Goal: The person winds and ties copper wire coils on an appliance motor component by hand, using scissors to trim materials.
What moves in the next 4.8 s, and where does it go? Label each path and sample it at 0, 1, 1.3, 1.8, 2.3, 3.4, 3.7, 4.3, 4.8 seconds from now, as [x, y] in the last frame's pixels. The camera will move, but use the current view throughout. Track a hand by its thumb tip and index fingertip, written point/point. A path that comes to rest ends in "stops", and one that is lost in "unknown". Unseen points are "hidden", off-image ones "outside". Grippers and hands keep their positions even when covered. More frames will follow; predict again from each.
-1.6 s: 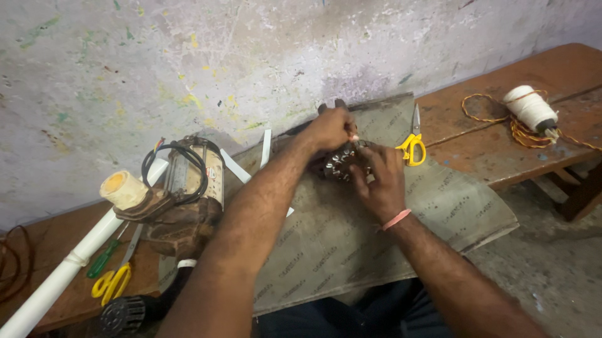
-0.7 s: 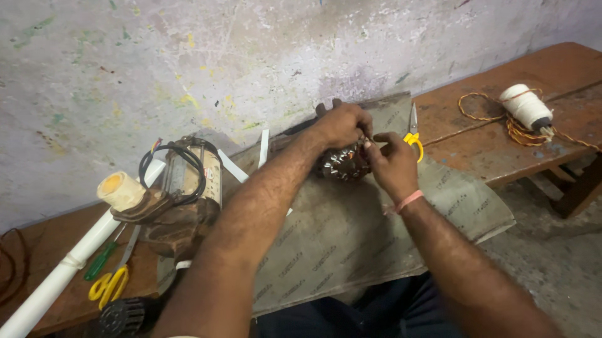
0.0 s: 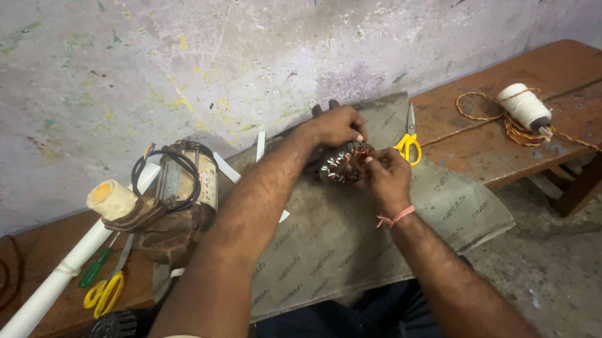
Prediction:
left hand: [361, 140]/[363, 139] [364, 138]/[363, 137] [369, 140]/[358, 135] [364, 155]/[349, 142] [361, 154]/[354, 142] [357, 173]/[358, 163] [351, 173]/[359, 165] [354, 149]/[354, 147] [357, 144]/[361, 139]
right hand: [367, 157]/[368, 157] [359, 187]/[357, 178] [355, 185]/[355, 167] [356, 182]/[353, 172] [344, 189]/[354, 168] [370, 185]/[373, 157] [369, 146]/[352, 135] [357, 161]/[359, 156] [361, 151]/[365, 148]

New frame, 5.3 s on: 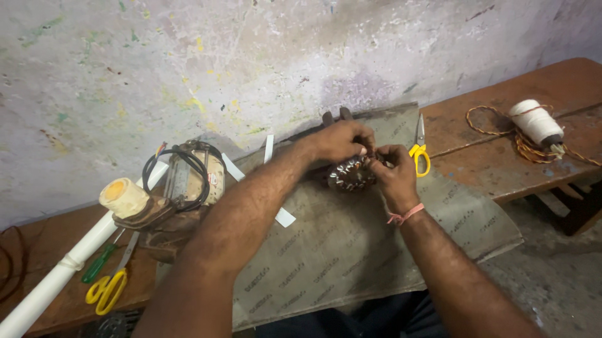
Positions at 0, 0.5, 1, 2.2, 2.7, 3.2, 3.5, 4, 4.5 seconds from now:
right hand: [369, 159]/[378, 149] [367, 159]/[377, 149] [363, 161]/[373, 154] [379, 156]/[384, 159] [377, 160]/[380, 163] [377, 159]/[380, 165] [378, 156]/[384, 161] [376, 160]/[380, 162] [379, 161]/[380, 156]

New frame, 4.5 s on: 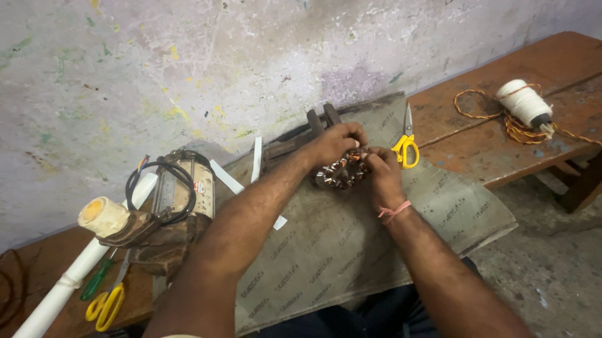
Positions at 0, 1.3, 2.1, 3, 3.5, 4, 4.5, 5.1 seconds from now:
left hand: [355, 145]/[361, 144] [357, 144]/[359, 140] [353, 151]/[354, 146] [352, 150]/[358, 143] [353, 149]/[357, 142] [350, 140]/[348, 141] [350, 141]/[354, 133] [349, 140]/[357, 139]
right hand: [367, 156]/[369, 151] [368, 155]/[365, 151] [369, 155]/[364, 154] [365, 156]/[365, 151] [359, 161]/[367, 149] [355, 165]/[361, 151] [352, 168]/[359, 155] [360, 169]/[361, 152]

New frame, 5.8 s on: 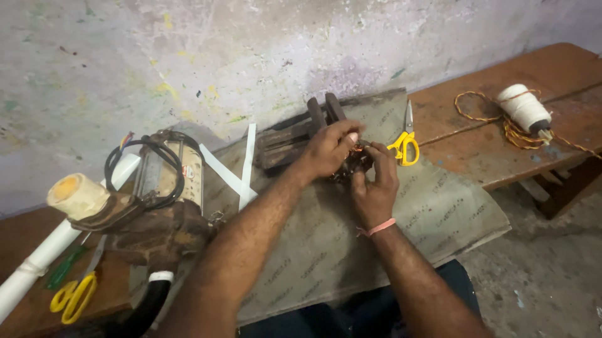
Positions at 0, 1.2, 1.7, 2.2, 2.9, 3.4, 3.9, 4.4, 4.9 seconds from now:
left hand: [353, 135]/[359, 127] [351, 129]/[344, 135] [351, 132]/[345, 140] [351, 132]/[343, 142] [351, 153]/[348, 135] [350, 150]/[345, 137] [347, 151]/[336, 123] [343, 154]/[338, 142] [292, 292]/[281, 251]
right hand: [362, 165]/[367, 146] [358, 156]/[362, 146] [356, 157]/[362, 149] [353, 156]/[359, 151] [355, 177]/[363, 146] [352, 180]/[362, 148] [364, 168]/[382, 137] [372, 161]/[382, 139] [370, 163]/[378, 142]

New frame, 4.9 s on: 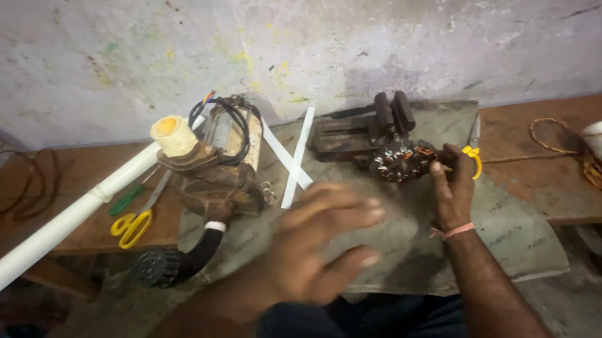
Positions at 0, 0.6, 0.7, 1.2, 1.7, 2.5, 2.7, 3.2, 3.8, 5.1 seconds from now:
left hand: [370, 254]/[370, 215] [172, 172]/[148, 118] [143, 151]/[128, 100] [119, 112]/[95, 76] outside/[380, 334] [391, 125]/[375, 100] [394, 131]/[382, 108] [391, 138]/[381, 109] [396, 137]/[383, 110] [402, 136]/[386, 105]
right hand: [435, 165]/[447, 147] [432, 166]/[442, 150] [432, 165]/[442, 150] [438, 164]/[444, 150] [445, 165]/[448, 153] [454, 162]/[452, 148] [475, 153]/[458, 140] [448, 135]/[426, 121] [448, 132]/[420, 120] [420, 123]/[407, 106]

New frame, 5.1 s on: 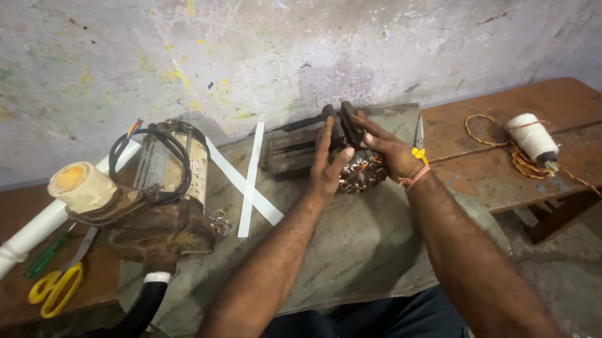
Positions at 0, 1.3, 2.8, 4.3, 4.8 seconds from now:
left hand: [350, 151]/[330, 119] [352, 149]/[334, 116] [377, 144]/[384, 136] [388, 147]/[395, 139] [388, 147]/[391, 144]
right hand: [366, 136]/[351, 118] [378, 145]/[363, 124] [380, 170]/[389, 163] [387, 177]/[393, 166] [387, 175]/[395, 168]

